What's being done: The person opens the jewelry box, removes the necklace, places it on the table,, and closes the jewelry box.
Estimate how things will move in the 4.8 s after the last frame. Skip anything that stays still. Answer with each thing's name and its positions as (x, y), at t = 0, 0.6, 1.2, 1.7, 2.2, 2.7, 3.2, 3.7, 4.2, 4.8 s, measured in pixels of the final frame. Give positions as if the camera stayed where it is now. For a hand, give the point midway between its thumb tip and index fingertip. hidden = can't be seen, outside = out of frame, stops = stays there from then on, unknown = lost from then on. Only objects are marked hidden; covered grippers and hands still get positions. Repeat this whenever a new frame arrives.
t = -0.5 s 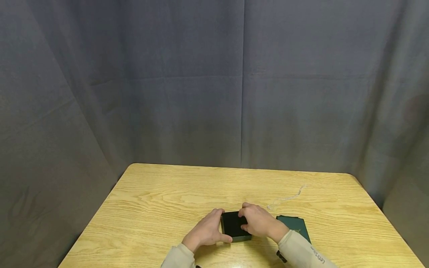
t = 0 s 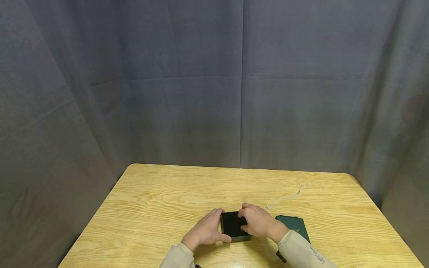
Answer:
right hand: (238, 219) (239, 219) (239, 221) (239, 221) (239, 221) (238, 219) (244, 213) (258, 210) (273, 212) (287, 221)

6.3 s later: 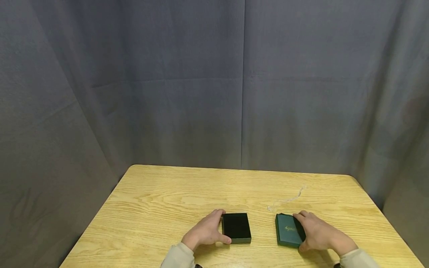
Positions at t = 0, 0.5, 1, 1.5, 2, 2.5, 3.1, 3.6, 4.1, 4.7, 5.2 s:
green jewelry box lid with gold lettering: (292, 230) (288, 228) (288, 227) (287, 228) (281, 226) (277, 224) (272, 223) (269, 224) (268, 224) (265, 224) (263, 224)
right hand: (290, 227) (287, 225) (286, 224) (284, 224) (279, 221) (276, 219) (271, 218) (269, 218) (267, 218) (265, 218) (263, 218)

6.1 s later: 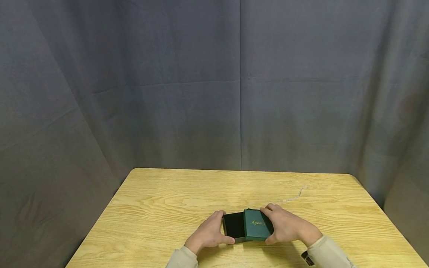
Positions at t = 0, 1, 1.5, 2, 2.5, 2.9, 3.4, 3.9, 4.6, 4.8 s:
green jewelry box base with black lining: (237, 227) (235, 227) (234, 228) (231, 228) (228, 230) hidden hidden hidden hidden hidden
green jewelry box lid with gold lettering: (259, 225) (254, 225) (252, 225) (248, 226) (243, 227) (239, 227) stops
right hand: (259, 219) (255, 220) (253, 220) (250, 219) (246, 220) (242, 221) (241, 220) (242, 220) stops

